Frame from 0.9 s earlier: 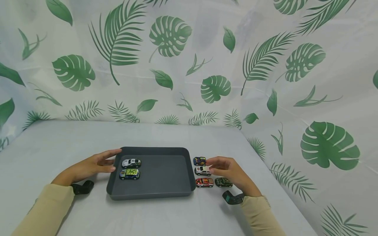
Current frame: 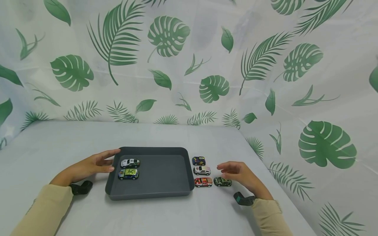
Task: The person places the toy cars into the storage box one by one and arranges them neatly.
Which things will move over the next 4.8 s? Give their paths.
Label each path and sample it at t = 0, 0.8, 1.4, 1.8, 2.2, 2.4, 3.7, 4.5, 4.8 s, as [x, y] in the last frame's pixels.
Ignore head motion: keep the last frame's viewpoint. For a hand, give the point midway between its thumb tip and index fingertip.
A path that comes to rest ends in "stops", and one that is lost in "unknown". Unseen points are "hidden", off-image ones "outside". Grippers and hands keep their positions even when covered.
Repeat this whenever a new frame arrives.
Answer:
green camouflage toy car: [222, 182] [222, 181] [223, 181] [222, 178] [220, 176] [219, 175] [203, 173] [191, 172] [188, 170]
right hand: [225, 171] [228, 179] [228, 181] [228, 179] [225, 176] [224, 175] [208, 173] [197, 171] [194, 169]

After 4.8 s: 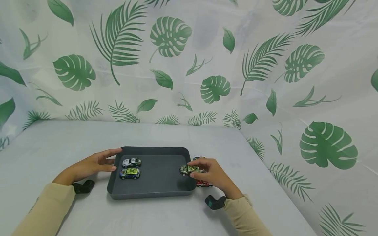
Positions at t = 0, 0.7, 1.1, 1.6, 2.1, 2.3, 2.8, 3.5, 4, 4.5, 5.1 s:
green camouflage toy car: [189, 170] [178, 171] [170, 174] [161, 177] [152, 180] [150, 180] [141, 182] [133, 184] [128, 186] stops
right hand: [195, 169] [184, 170] [175, 173] [166, 177] [157, 178] [154, 179] [146, 182] [138, 184] [133, 184] [132, 185] [141, 179]

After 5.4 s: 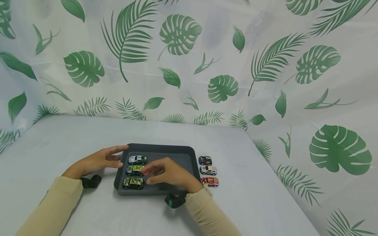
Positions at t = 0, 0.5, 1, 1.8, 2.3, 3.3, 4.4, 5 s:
right hand: [152, 177] [167, 169] [182, 164] [203, 153] [210, 151] [214, 158] [215, 157] [211, 154]

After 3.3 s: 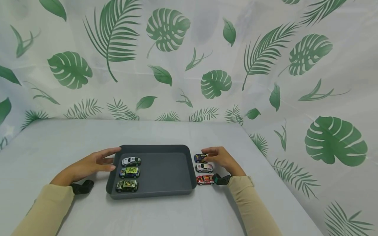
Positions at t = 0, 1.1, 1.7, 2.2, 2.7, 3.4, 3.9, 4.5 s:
dark blue toy car: [201, 158] [202, 155] [198, 153] [191, 152] [182, 153] [168, 157] [162, 158] [156, 160]
right hand: [209, 155] [210, 154] [205, 152] [199, 152] [190, 151] [177, 154] [171, 157] [165, 158]

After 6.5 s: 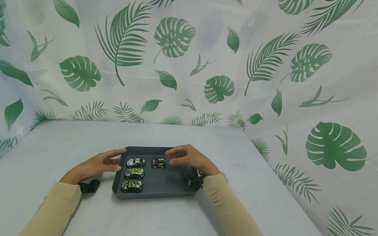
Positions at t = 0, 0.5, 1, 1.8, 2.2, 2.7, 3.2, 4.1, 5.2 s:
white and pink toy car: [207, 171] [207, 171] [207, 171] [207, 171] [207, 171] [207, 171] [207, 171] [207, 170] [203, 163]
right hand: [174, 158] [182, 158] [188, 158] [203, 160] [209, 161] [214, 163] [214, 166] [213, 170] [209, 163]

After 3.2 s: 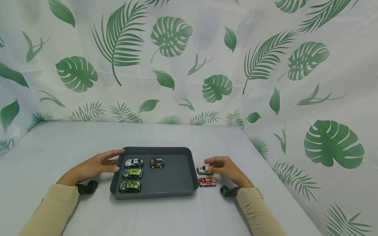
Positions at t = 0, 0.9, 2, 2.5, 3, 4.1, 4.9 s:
white and pink toy car: [206, 170] [205, 170] [201, 163] [192, 163] [184, 165] [167, 168] [158, 171]
right hand: [212, 166] [212, 169] [208, 163] [200, 163] [193, 165] [175, 168] [165, 170]

